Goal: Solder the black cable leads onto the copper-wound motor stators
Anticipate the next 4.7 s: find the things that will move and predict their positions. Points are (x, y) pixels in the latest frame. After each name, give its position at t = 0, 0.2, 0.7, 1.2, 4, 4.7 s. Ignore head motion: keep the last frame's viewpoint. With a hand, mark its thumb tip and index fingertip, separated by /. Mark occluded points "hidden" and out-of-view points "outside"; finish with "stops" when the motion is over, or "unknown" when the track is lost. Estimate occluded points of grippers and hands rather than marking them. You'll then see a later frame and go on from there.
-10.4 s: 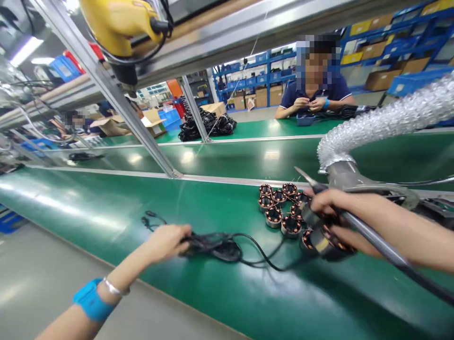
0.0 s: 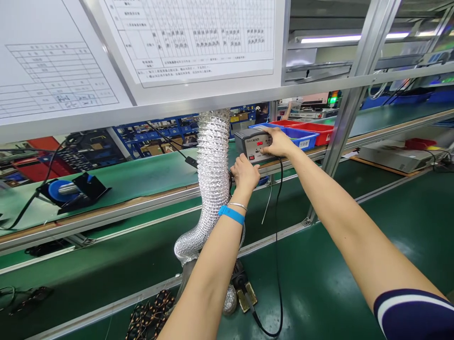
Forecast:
right hand: (261, 151)/(261, 130) (261, 152)/(260, 130) (263, 151)/(261, 130) (262, 151)/(261, 130) outside outside

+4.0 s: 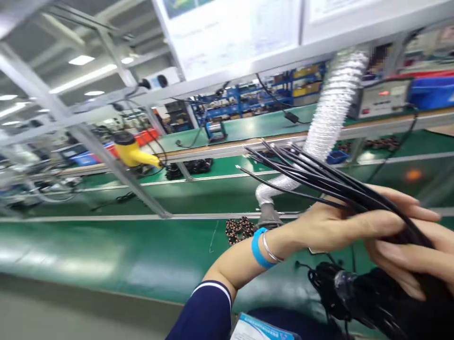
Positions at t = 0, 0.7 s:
bundle of black cables: (397, 250) (217, 172)
clear plastic wrap: (343, 282) (225, 218)
left hand: (422, 230)/(436, 212) (175, 93)/(193, 115)
right hand: (344, 237)/(348, 243) (221, 233)/(222, 202)

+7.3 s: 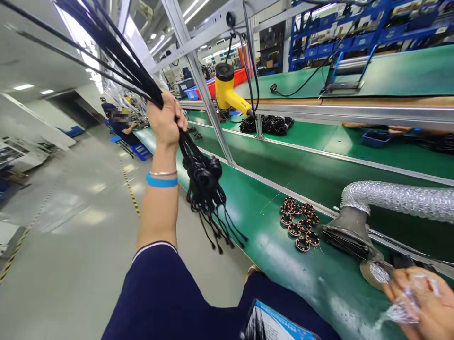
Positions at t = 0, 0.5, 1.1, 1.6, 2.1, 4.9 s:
bundle of black cables: (193, 159) (223, 190) (244, 212) stops
clear plastic wrap: (404, 307) (350, 305) (361, 304) (302, 263) hidden (257, 150)
left hand: (162, 87)/(173, 102) (241, 194)/(244, 196) (294, 269)/(300, 250) (303, 229)/(300, 243) (303, 230)/(312, 239) unknown
right hand: (392, 267)/(394, 276) (336, 273)/(336, 275) (341, 263)/(339, 266) (302, 243)/(305, 232) (297, 243)/(290, 229) unknown

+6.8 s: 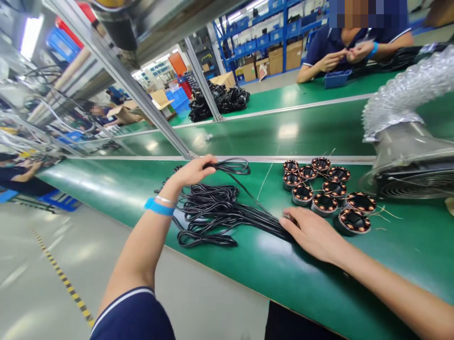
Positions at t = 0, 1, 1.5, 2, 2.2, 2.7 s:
bundle of black cables: (220, 208) (230, 217) (243, 221) (242, 215) stops
small black sleeve tubing: hidden outside outside (425, 243) (433, 250) (440, 257)
left hand: (216, 169)/(217, 167) (368, 245)/(368, 244) (451, 324)/(422, 305) (437, 256)/(389, 244) outside/(400, 248) (448, 260)/(421, 272)
right hand: (279, 217)/(281, 220) (364, 275)/(342, 262) outside (444, 244)/(425, 240) (439, 249)/(425, 251) (447, 257)/(441, 262)

